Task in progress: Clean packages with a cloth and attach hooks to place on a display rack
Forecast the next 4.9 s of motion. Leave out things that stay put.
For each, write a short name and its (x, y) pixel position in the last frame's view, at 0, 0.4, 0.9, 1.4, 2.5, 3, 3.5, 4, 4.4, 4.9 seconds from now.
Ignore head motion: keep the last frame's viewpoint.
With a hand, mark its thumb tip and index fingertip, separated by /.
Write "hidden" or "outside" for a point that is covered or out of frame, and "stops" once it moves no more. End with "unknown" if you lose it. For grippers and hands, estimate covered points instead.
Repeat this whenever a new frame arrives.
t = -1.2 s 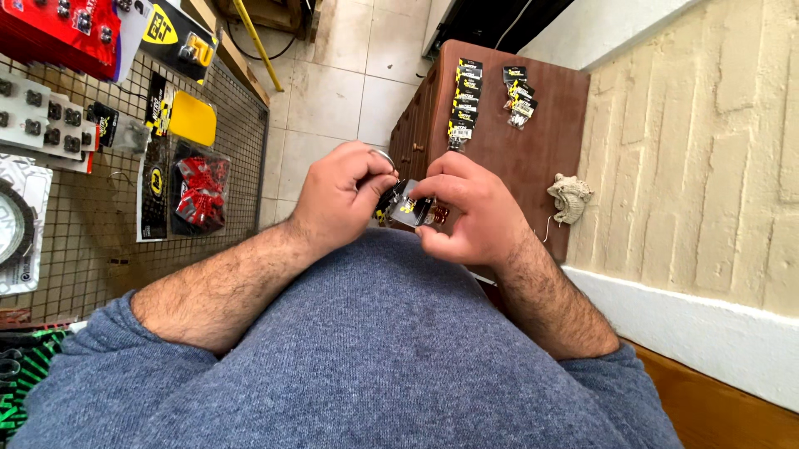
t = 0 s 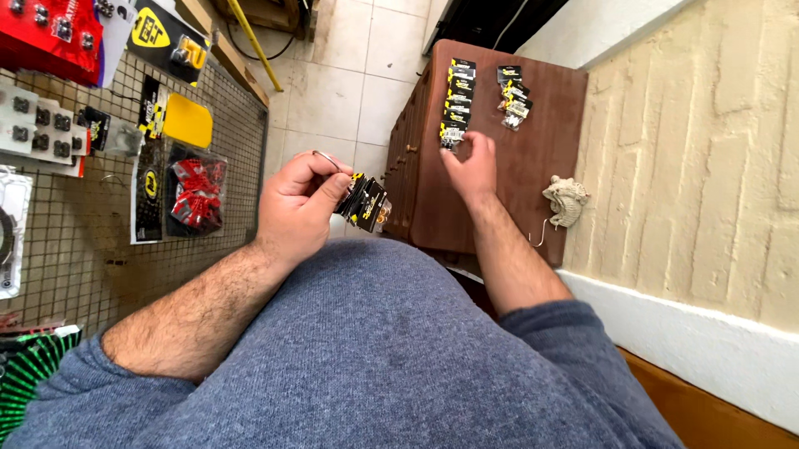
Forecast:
metal hook with bunch of small packets: (362, 200) (344, 193) (365, 189) (382, 202) (383, 175) (385, 173) (364, 169) (339, 162) (357, 171) (361, 184)
small black-yellow packet with dark parts: (452, 136) (454, 138) (424, 195) (401, 221) (403, 180) (416, 171) (389, 160) hidden hidden hidden
small black-yellow packet with gold parts: (456, 120) (456, 120) (456, 120) (456, 120) (456, 120) (456, 120) (458, 125) (416, 157) (373, 177) (377, 195)
left hand: (345, 172)/(346, 174) (324, 167)/(325, 163) (357, 162)/(354, 164) (383, 177)/(376, 181) (369, 145)/(368, 146) (369, 145)/(369, 146) (344, 147)/(345, 149) (333, 127)/(330, 143) (351, 138)/(347, 149) (361, 144)/(354, 156)
right hand: (444, 154)/(465, 139) (442, 150)/(462, 140) (418, 220)/(434, 173) (405, 233)/(408, 196) (416, 212)/(429, 184) (462, 145)/(475, 132) (447, 138)/(467, 125) (407, 183)/(426, 143) (384, 200)/(379, 163) (385, 219)/(378, 182)

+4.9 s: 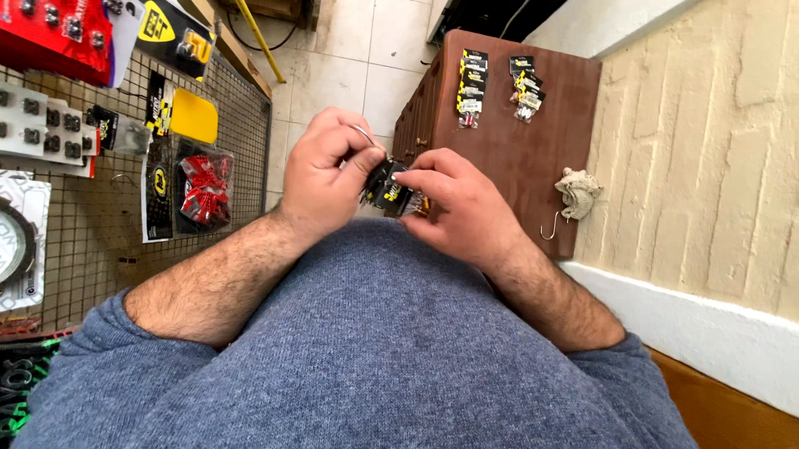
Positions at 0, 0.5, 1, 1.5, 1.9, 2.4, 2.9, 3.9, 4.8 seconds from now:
metal hook with bunch of small packets: (381, 183) (398, 186) (397, 186) (370, 177) (368, 170) (383, 170) (394, 228) outside hidden
small black-yellow packet with gold parts: (399, 196) (417, 201) (420, 192) (394, 178) (391, 171) (403, 170) hidden hidden hidden
small black-yellow packet with red parts: (469, 111) (469, 111) (469, 111) (466, 108) (474, 118) (480, 130) (480, 130) hidden hidden
left hand: (381, 143)/(373, 155) (396, 150)/(388, 163) (385, 153)/(385, 159) (347, 148)/(347, 159) (342, 139)/(343, 153) (365, 140)/(362, 150) (387, 194)/(386, 205) outside/(56, 444) outside
right hand: (403, 217)/(397, 181) (405, 189)/(410, 189) (435, 163)/(441, 153) (454, 121)/(473, 108) (468, 132)/(482, 121) (454, 157)/(462, 146) (411, 234)/(393, 218) outside unknown

